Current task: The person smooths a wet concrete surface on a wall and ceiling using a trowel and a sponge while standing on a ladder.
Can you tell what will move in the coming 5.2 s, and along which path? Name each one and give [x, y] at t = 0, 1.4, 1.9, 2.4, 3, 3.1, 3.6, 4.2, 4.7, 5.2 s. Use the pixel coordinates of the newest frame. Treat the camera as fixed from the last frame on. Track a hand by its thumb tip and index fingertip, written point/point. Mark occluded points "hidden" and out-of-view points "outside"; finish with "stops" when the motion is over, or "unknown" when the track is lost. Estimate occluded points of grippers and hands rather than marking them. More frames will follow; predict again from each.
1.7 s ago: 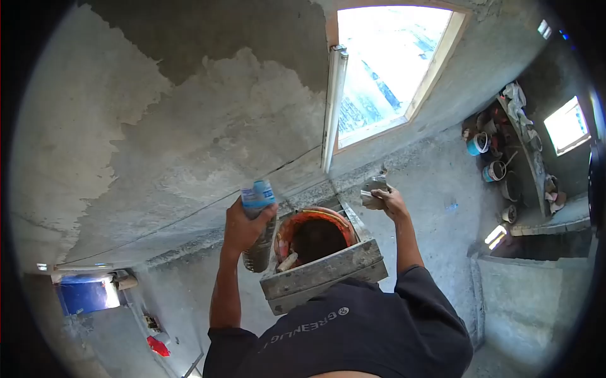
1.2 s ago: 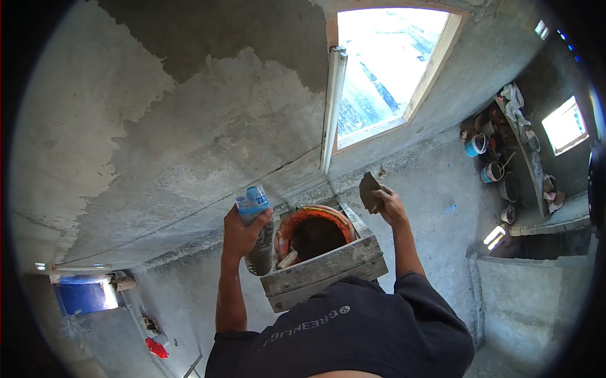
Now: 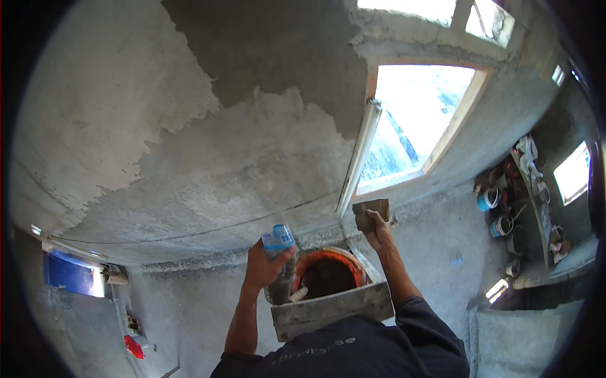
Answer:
clear plastic bottle with blue label: [279, 259] [265, 242] [268, 243] [269, 244] [269, 249] [268, 249] [267, 247] [266, 251] [266, 253] [269, 256]
flat brown smoothing sponge: [370, 214] [300, 20] [296, 24] [283, 41] [301, 22] [298, 20] [290, 34] [264, 41] [262, 64] [279, 49]
left hand: [290, 249]/[285, 245] [274, 237]/[269, 234] [278, 236]/[271, 232] [281, 238]/[274, 234] [279, 242]/[272, 238] [277, 242]/[272, 238] [278, 239]/[271, 235] [275, 242]/[269, 239] [275, 245]/[269, 242] [279, 250]/[271, 242]
right hand: [368, 212]/[366, 207] [308, 24]/[305, 4] [303, 31]/[302, 10] [294, 50]/[291, 25] [301, 33]/[301, 7] [302, 33]/[301, 9] [294, 40]/[291, 19] [270, 47]/[261, 24] [270, 65]/[260, 41] [287, 51]/[275, 28]

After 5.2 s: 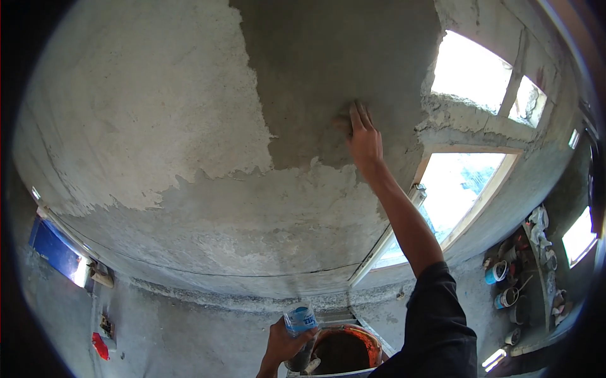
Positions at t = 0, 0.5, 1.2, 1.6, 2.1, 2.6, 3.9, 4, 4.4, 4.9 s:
clear plastic bottle with blue label: [301, 334] [305, 335] [291, 337] [321, 349] [332, 340] [312, 315] [308, 306] [310, 305] [319, 306] [321, 304]
flat brown smoothing sponge: [350, 123] [326, 138] [333, 278] [363, 329] [379, 322] [386, 279] [278, 117] [282, 102] [281, 127] [272, 117]
left hand: [314, 330]/[304, 319] [320, 331]/[308, 323] [306, 333]/[289, 320] [347, 357]/[329, 338] [355, 346]/[344, 329] [332, 310]/[312, 302] [322, 299]/[304, 299] [325, 299]/[306, 298] [331, 300]/[312, 298] [334, 298]/[316, 297]
right hand: [357, 126]/[352, 99] [330, 141]/[320, 120] [329, 280]/[328, 272] [356, 330]/[346, 326] [375, 322]/[371, 321] [384, 277]/[383, 268] [290, 110]/[270, 92] [287, 111]/[272, 90] [293, 123]/[270, 108] [285, 117]/[260, 104]

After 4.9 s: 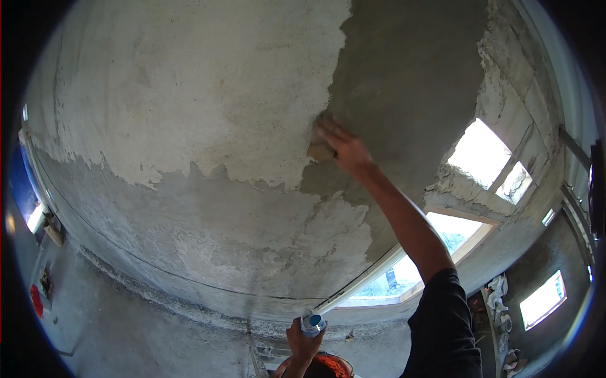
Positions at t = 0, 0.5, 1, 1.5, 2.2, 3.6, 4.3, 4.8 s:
clear plastic bottle with blue label: [311, 328] [310, 326] [310, 325] [311, 326] [303, 324] [298, 307] [296, 311] [303, 314]
flat brown smoothing sponge: [322, 142] [322, 120] [322, 169] [342, 166] [338, 269] [339, 285] [324, 172] [317, 182]
left hand: [325, 324]/[306, 321] [326, 323]/[306, 320] [324, 322]/[305, 320] [326, 323]/[306, 320] [321, 320]/[303, 314] [318, 303]/[302, 291] [306, 309]/[293, 308] [315, 313]/[300, 309]
right hand: [332, 147]/[317, 126] [335, 119]/[317, 100] [333, 171]/[321, 156] [352, 166]/[344, 143] [339, 269]/[335, 260] [340, 280]/[336, 273] [326, 174]/[322, 155] [325, 187]/[319, 167]

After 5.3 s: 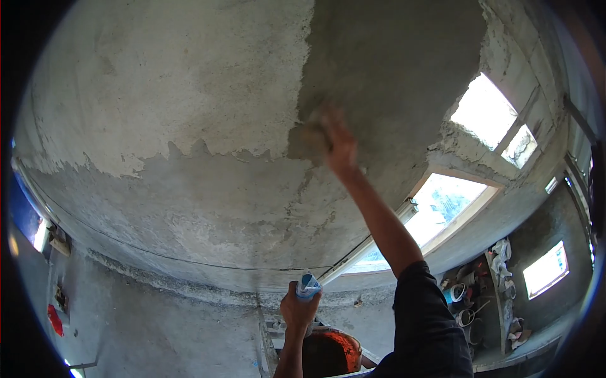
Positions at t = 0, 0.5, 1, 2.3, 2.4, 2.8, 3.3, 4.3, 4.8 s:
flat brown smoothing sponge: [317, 131] [329, 100] [336, 93] [345, 101] [374, 83] [367, 91] [352, 99] [381, 96] [371, 115]
right hand: [318, 134]/[320, 111] [336, 109]/[336, 81] [341, 101]/[348, 73] [350, 113]/[354, 88] [373, 94]/[385, 70] [368, 104]/[374, 79] [350, 112]/[357, 88] [390, 114]/[392, 90] [376, 125]/[378, 104]

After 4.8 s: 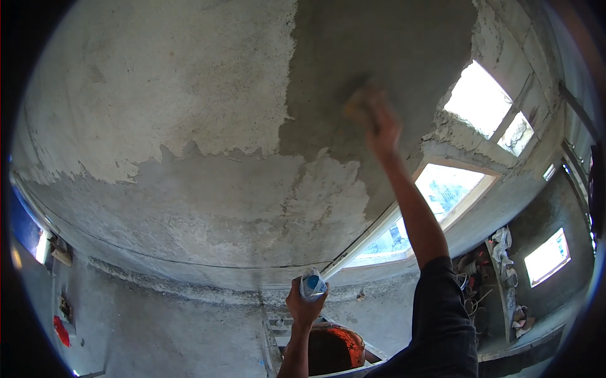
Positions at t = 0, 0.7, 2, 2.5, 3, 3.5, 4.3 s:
clear plastic bottle with blue label: [312, 287] [311, 288] [311, 287] [312, 287] [312, 287] [312, 286] [322, 297]
flat brown smoothing sponge: [361, 107] [326, 68] [320, 115] [320, 126] [313, 87] [335, 79] [382, 306]
left hand: [326, 285]/[308, 280] [326, 285]/[307, 280] [325, 284]/[305, 278] [326, 284]/[306, 278] [326, 284]/[307, 278] [327, 285]/[308, 279] [342, 298]/[324, 284]
right hand: [367, 117]/[368, 96] [333, 87]/[332, 57] [328, 124]/[320, 102] [323, 135]/[321, 109] [319, 99]/[327, 73] [335, 96]/[341, 66] [381, 305]/[381, 298]

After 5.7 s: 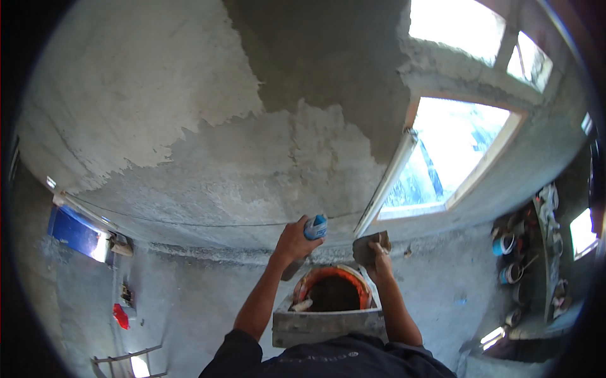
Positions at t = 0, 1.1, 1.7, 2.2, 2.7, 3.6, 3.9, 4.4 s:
clear plastic bottle with blue label: [306, 240] [294, 224] [297, 224] stops
flat brown smoothing sponge: [370, 247] [318, 64] [290, 81] [270, 87] [269, 84] [315, 71] [343, 84] [352, 84]
left hand: [324, 241]/[311, 223] [305, 220]/[293, 218] [308, 221]/[295, 218] stops
right hand: [369, 245]/[369, 240] [315, 71]/[313, 54] [301, 84]/[294, 69] [283, 84]/[278, 68] [277, 92]/[269, 73] [318, 79]/[308, 61] [344, 89]/[346, 73] [357, 91]/[358, 69]

